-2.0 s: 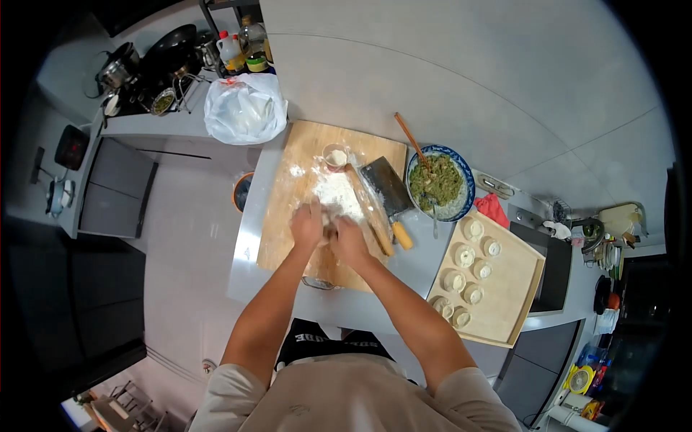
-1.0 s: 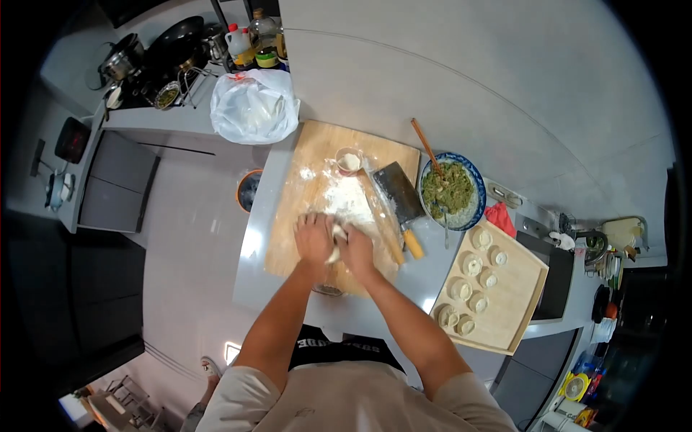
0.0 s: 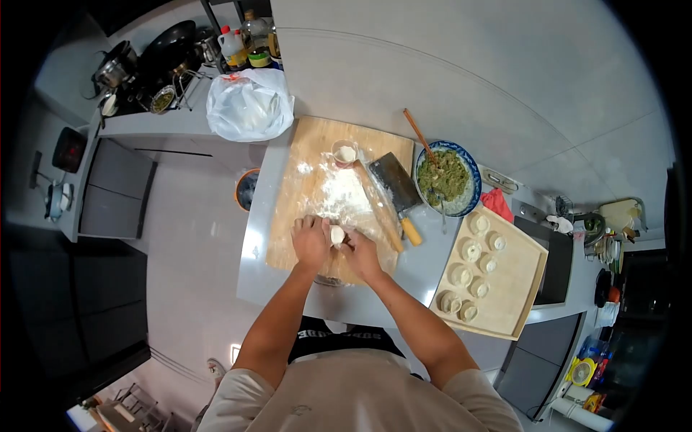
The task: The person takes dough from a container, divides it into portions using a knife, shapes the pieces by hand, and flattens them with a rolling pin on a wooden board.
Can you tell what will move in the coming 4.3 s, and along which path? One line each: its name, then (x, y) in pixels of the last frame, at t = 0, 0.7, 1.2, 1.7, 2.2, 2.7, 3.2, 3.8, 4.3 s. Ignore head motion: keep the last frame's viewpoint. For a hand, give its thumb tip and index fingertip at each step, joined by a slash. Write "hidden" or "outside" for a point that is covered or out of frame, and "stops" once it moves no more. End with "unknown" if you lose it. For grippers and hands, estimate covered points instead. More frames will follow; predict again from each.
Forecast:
main lump of white dough: (335, 234) (337, 231) (316, 241) (310, 240) (324, 256) (317, 238) (326, 241) (327, 250) (332, 242)
left hand: (328, 220)/(324, 222) (313, 213)/(323, 216) (327, 271)/(327, 255) (311, 257)/(306, 238) (321, 273)/(316, 249) (294, 247)/(294, 229) (324, 262)/(324, 240) (327, 268)/(327, 252) (325, 257)/(323, 233)
right hand: (338, 248)/(340, 234) (352, 206)/(342, 204) (313, 204)/(315, 198) (329, 204)/(327, 211) (337, 211)/(338, 225) (325, 240)/(330, 222) (342, 208)/(340, 214) (348, 212)/(340, 224) (349, 232)/(352, 223)

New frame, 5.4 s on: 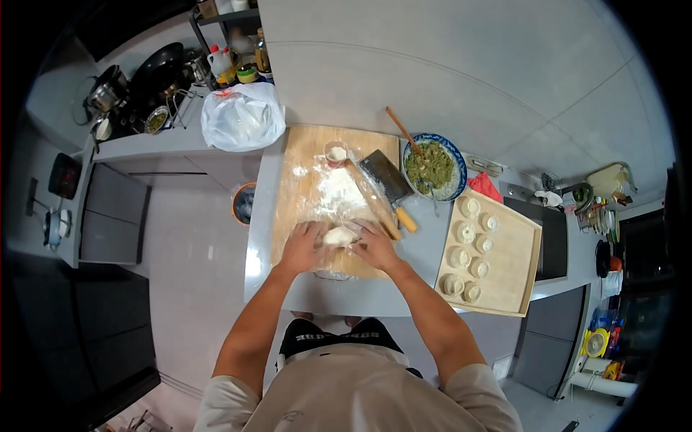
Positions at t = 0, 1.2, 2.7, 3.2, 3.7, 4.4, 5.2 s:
cleaver with yellow handle: (387, 181) (387, 181) (387, 181) (387, 181) (388, 181) (378, 190) (343, 239)
main lump of white dough: (339, 237) (322, 235) (310, 233) (335, 235) (338, 236) (332, 228) (327, 232)
left hand: (329, 243)/(327, 227) (311, 236)/(312, 224) (296, 239)/(297, 223) (327, 247)/(327, 227) (352, 245)/(354, 223) (334, 244)/(326, 223) (324, 243)/(325, 227)
right hand: (355, 246)/(349, 232) (332, 236)/(339, 210) (317, 231)/(325, 212) (349, 243)/(348, 231) (395, 223)/(395, 213) (387, 235)/(395, 218) (367, 273)/(372, 262)

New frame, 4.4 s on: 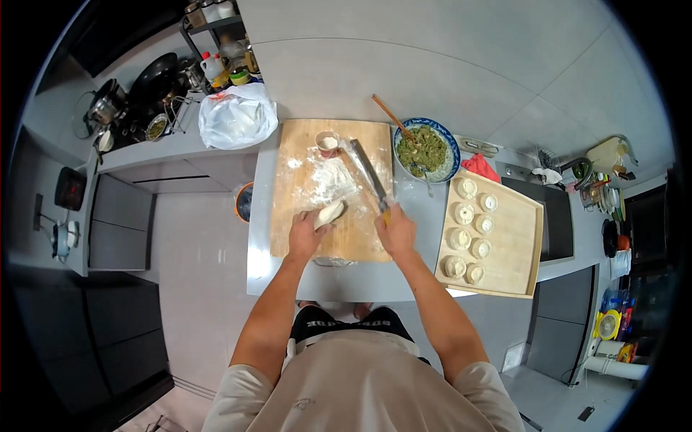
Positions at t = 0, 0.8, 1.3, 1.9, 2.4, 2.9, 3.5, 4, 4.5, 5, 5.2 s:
cleaver with yellow handle: (370, 175) (339, 224) (342, 208) (320, 230) (323, 218) (376, 174) (379, 168) stops
main lump of white dough: (328, 215) (323, 219) (310, 218) (301, 230) (298, 224) (313, 211) (300, 205) stops
small white dough piece: hidden (335, 207) (343, 202) (343, 202) (343, 202) (343, 202) (338, 200) (354, 180) (350, 213) (351, 214) (353, 229)
small white dough piece: hidden hidden hidden (311, 215) (306, 213) (307, 186) stops
left hand: (330, 230)/(321, 210) (320, 229)/(320, 214) (311, 227)/(303, 209) (304, 236)/(298, 221) (301, 232)/(294, 218) (313, 203)/(303, 186) (299, 211)/(294, 192) (323, 230)/(326, 217) (335, 219)/(337, 208) (340, 188)/(340, 183) (340, 205)/(342, 202)
right hand: (380, 217)/(387, 200) (361, 255)/(366, 244) (358, 239)/(363, 229) (343, 259)/(346, 246) (345, 245)/(348, 235) (382, 206)/(387, 199) (338, 209)/(343, 191) (353, 186)/(351, 174) (355, 218)/(353, 206) (353, 219)/(354, 210) (357, 237)/(354, 226)

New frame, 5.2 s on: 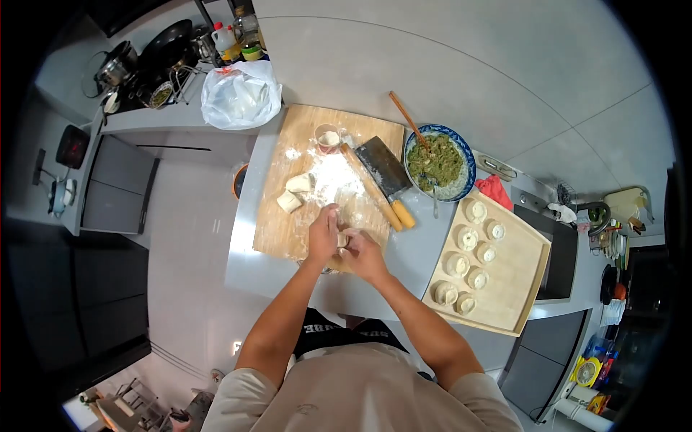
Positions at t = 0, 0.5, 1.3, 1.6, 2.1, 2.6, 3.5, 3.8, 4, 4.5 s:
small white dough piece: (342, 240) (339, 239) (337, 220) (339, 232) (338, 232) (338, 226) (334, 233) stops
left hand: (332, 211)/(336, 207) (330, 211)/(334, 206) (324, 187)/(328, 183) (332, 207)/(334, 200) (329, 205)/(333, 198) (331, 203)/(335, 194) (327, 207)/(330, 202) (316, 199)/(325, 199) (323, 205)/(327, 201) (328, 205)/(330, 201)
right hand: (345, 249)/(344, 236) (343, 246)/(341, 236) (345, 221)/(344, 219) (340, 238)/(342, 233) (340, 235)/(339, 226) (344, 231)/(343, 225) (340, 239)/(338, 232) stops

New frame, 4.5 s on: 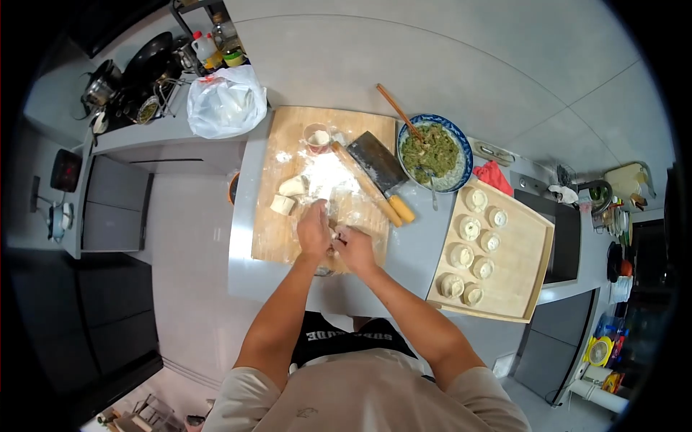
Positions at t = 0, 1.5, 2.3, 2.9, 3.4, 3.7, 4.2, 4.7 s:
small white dough piece: (334, 234) (328, 222) (326, 225) (331, 227) (314, 208) (341, 190) stops
small white dough piece: (292, 186) (292, 186) (292, 186) (292, 186) (292, 186) (292, 186) (306, 196) (322, 232)
left hand: (323, 207)/(325, 202) (316, 193)/(318, 188) (295, 221)/(301, 207) (306, 204)/(312, 189) (290, 214)/(298, 204) (295, 217)/(297, 208) (278, 206)/(267, 189) (304, 208)/(305, 199)
right hand: (338, 241)/(336, 232) (331, 228)/(330, 221) (337, 235)/(338, 217) (340, 224)/(342, 207) (322, 214)/(315, 199) (341, 205)/(337, 189) (306, 206)/(304, 189) (324, 237)/(321, 228)

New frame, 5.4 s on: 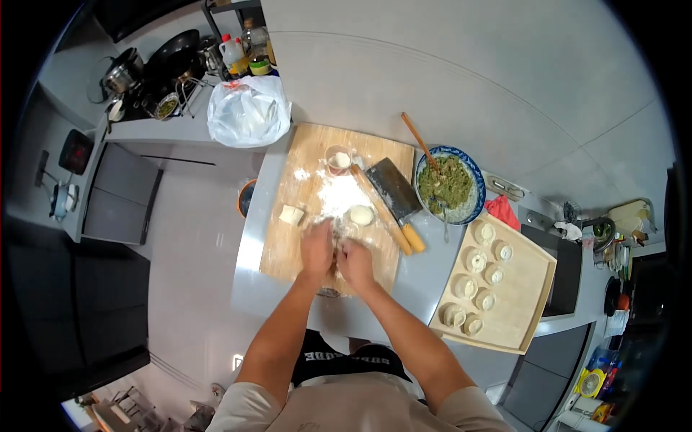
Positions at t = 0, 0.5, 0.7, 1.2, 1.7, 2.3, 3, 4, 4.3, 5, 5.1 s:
small white dough piece: (361, 215) (361, 215) (361, 215) (361, 215) (330, 209) (308, 196) stops
small white dough piece: (335, 253) (333, 240) (331, 258) (327, 253) (314, 246) (328, 241) (335, 247) (335, 266) (334, 247) (333, 261) (333, 260)
left hand: (330, 227)/(331, 218) (323, 219)/(325, 211) (317, 229)/(324, 225) (329, 260)/(328, 246) (315, 253)/(311, 238) (326, 248)/(323, 233) (320, 215)/(328, 212) (323, 232)/(327, 227) (321, 215)/(326, 213) (323, 236)/(327, 230) (324, 226)/(327, 219)
right hand: (342, 250)/(340, 248) (335, 245)/(335, 237) (333, 267)/(328, 255) (346, 265)/(342, 247) (331, 217)/(331, 202) (348, 238)/(343, 229) (345, 251)/(343, 243) (337, 271)/(335, 258) (339, 249)/(338, 243) (335, 269)/(333, 257) (337, 257)/(336, 246)

